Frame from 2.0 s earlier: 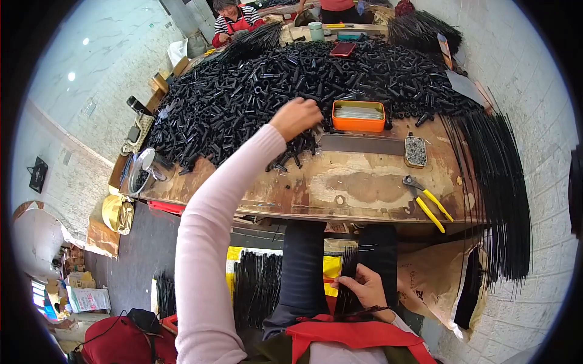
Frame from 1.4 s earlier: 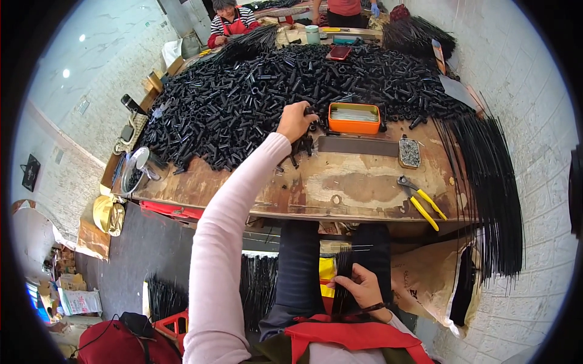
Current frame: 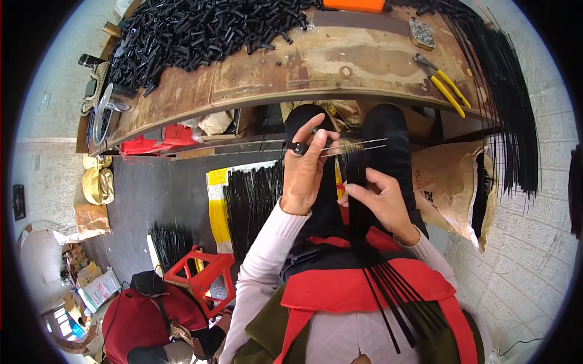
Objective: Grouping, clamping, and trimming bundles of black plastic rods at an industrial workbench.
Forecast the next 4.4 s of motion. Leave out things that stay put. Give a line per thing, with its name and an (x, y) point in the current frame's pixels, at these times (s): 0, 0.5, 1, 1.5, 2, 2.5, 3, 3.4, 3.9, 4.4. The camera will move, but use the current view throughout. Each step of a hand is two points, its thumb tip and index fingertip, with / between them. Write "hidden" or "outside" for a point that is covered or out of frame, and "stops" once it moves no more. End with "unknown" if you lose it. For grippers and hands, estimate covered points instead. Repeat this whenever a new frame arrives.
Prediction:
long black plastic sleeve: (296, 147) (296, 146) (295, 148) (297, 148) (299, 152) (296, 159) (301, 160) (303, 156) (311, 167) (306, 162)
short black plastic cap: (318, 131) (322, 135) (327, 131) (330, 136) (333, 143) (329, 143) (333, 143) (335, 142) (338, 153) (334, 148)
left hand: (317, 131)/(320, 119) (320, 139)/(325, 139) (326, 138)/(329, 124) (327, 141)/(329, 134) (327, 148)/(330, 140) (330, 160)/(328, 142) (331, 158)/(332, 142) (332, 158)/(335, 142) (333, 164)/(341, 155) (331, 164)/(337, 156)

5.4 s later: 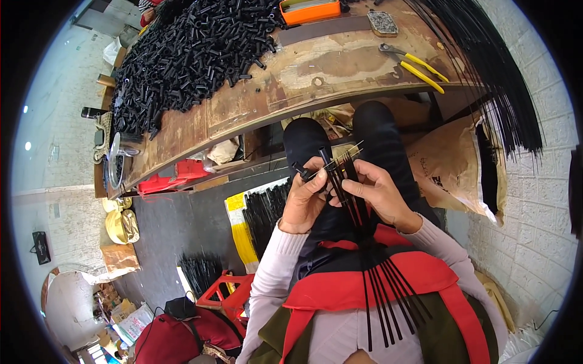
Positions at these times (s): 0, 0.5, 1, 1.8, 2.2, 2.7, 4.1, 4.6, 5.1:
bundle of wired black rods: (361, 219) (357, 219) (358, 216) (357, 216) (355, 210) (358, 207) (353, 204) (352, 209) (357, 211)
long black plastic sleeve: (302, 172) (302, 174) (303, 170) (308, 172) (309, 169) (314, 165) (291, 135) (316, 137) (318, 127)
left hand: (323, 170)/(330, 165) (317, 176)/(328, 163) (316, 169)/(330, 159) (323, 175)/(335, 159) (323, 169)/(335, 156) (327, 162)/(331, 153) (290, 117)/(315, 106) (333, 141)/(349, 134) (296, 130)/(305, 119)
right hand: (345, 182)/(336, 176) (344, 186)/(336, 180) (345, 181)/(336, 175) (345, 180)/(336, 176) (342, 175)/(333, 170) (346, 173)/(336, 169) (343, 170)/(334, 166) (342, 175)/(333, 171) (343, 164)/(334, 159)

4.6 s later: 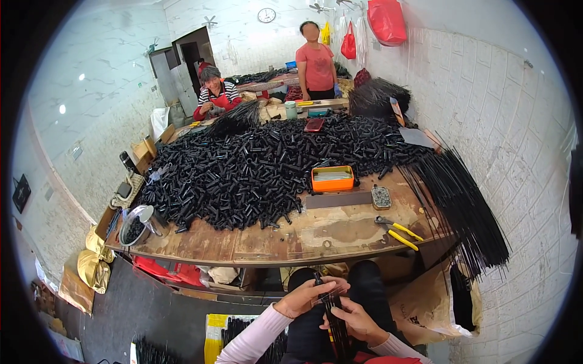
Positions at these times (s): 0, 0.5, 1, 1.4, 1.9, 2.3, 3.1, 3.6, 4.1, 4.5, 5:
bundle of wired black rods: (338, 334) (342, 334) (341, 338) (339, 337) (339, 340) (339, 337) (341, 334) (341, 335) (320, 307) (313, 305) (312, 302)
long black plastic sleeve: (319, 279) (322, 273) (320, 276) (319, 278) (320, 277) (319, 277) (320, 278) (320, 282) (306, 274) (299, 272) (297, 270)
left hand: (332, 283)/(343, 280) (308, 272)/(314, 266) (320, 278)/(325, 270) (322, 281)/(322, 275) (320, 282)/(317, 273) (323, 286)/(320, 276) (323, 297)/(316, 291) (320, 298)/(317, 272) (309, 297)/(306, 280) (306, 290)/(303, 277) (306, 290)/(304, 276)
right hand: (333, 309)/(326, 306) (336, 300)/(329, 297) (335, 305)/(327, 301) (334, 306)/(326, 302) (334, 307)/(325, 300) (335, 304)/(327, 301) (335, 304)/(326, 300) (334, 308)/(324, 301) (321, 301)/(319, 294) (320, 300)/(316, 296) (318, 297)/(314, 293)

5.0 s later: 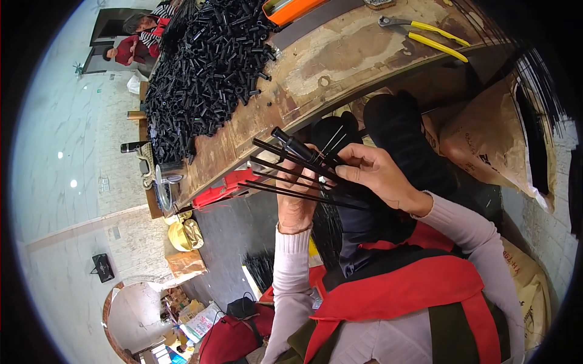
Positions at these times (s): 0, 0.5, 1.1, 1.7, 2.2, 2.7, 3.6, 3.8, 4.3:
bundle of wired black rods: (332, 183) (335, 184) (334, 186) (339, 200) (346, 171) (332, 185) (340, 183) (341, 185) (336, 182)
long black plastic sleeve: (292, 146) (299, 141) (299, 152) (309, 153) (320, 108) (302, 128) (305, 126) (304, 129) (311, 130)
left hand: (313, 171)/(310, 146) (312, 162)/(311, 145) (318, 174)/(315, 149) (323, 179)/(328, 156) (315, 146)/(328, 132) (330, 162)/(321, 151) (342, 151)/(334, 142) (341, 151)/(334, 142) (348, 159)/(347, 141)
right hand: (338, 173)/(332, 167) (343, 173)/(340, 167) (342, 176)/(338, 173) (347, 177)/(344, 173) (352, 153)/(348, 145) (340, 168)/(342, 153) (348, 157)/(344, 148) (350, 158)/(345, 152) (352, 167)/(352, 163)

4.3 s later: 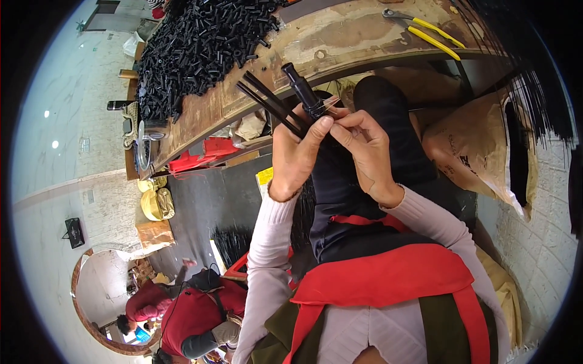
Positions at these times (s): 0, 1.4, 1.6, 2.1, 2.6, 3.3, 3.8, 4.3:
bundle of wired black rods: (319, 142) (349, 134) (348, 133) (366, 103) (335, 152) (330, 158) (342, 152) (344, 138)
long black plastic sleeve: (302, 89) (340, 97) (346, 96) (369, 83) (329, 116) (317, 119) (341, 123) (342, 101)
yellow-handled pliers: hidden (418, 33) (421, 37) (420, 20) (406, 127) (378, 138) (394, 151) (397, 122)
left hand: (334, 118)/(335, 105) (350, 121)/(358, 121) (357, 116)/(361, 116) (380, 115)/(379, 98) (357, 139)/(358, 132) (345, 153)/(354, 119) (364, 150)/(371, 126) (364, 126)/(375, 111)
right hand: (335, 131)/(336, 127) (433, 62)/(432, 43) (431, 53)/(437, 30) (428, 30)/(433, 19) (405, 143)/(393, 124) (396, 140)/(370, 110) (398, 175)/(398, 141) (406, 154)/(397, 126)

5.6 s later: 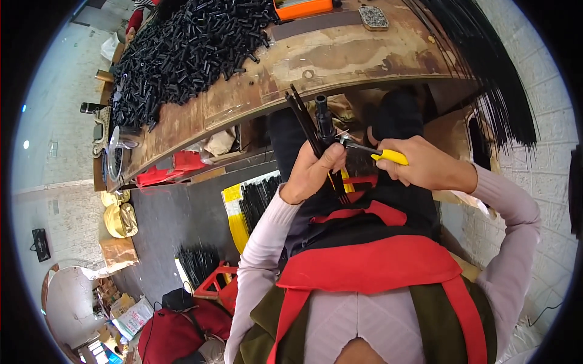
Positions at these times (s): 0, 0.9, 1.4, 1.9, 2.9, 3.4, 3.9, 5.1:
bundle of wired black rods: (322, 155) (322, 158) (319, 151) (323, 150) (324, 154) (329, 161) (325, 143) (320, 158)
long black plastic sleeve: (324, 118) (330, 128) (320, 120) (325, 116) (335, 129) (334, 133) (332, 124) (323, 134)
yellow-handled pliers: (378, 153) (388, 157) (372, 149) (375, 137) (389, 163) (385, 167) (385, 160) (380, 166)
left hand: (342, 147)/(353, 142) (343, 156)/(343, 156) (340, 145)/(343, 127) (342, 140)/(341, 139) (343, 154)/(346, 153) (348, 159)/(346, 161) (344, 139)/(351, 126) (350, 165)/(352, 149)
right hand: (382, 167)/(383, 163) (379, 168)/(402, 176) (373, 164)/(358, 145) (399, 142)/(365, 114) (396, 193)/(377, 160) (390, 193)/(378, 176) (386, 183)/(380, 174) (384, 174)/(379, 167)

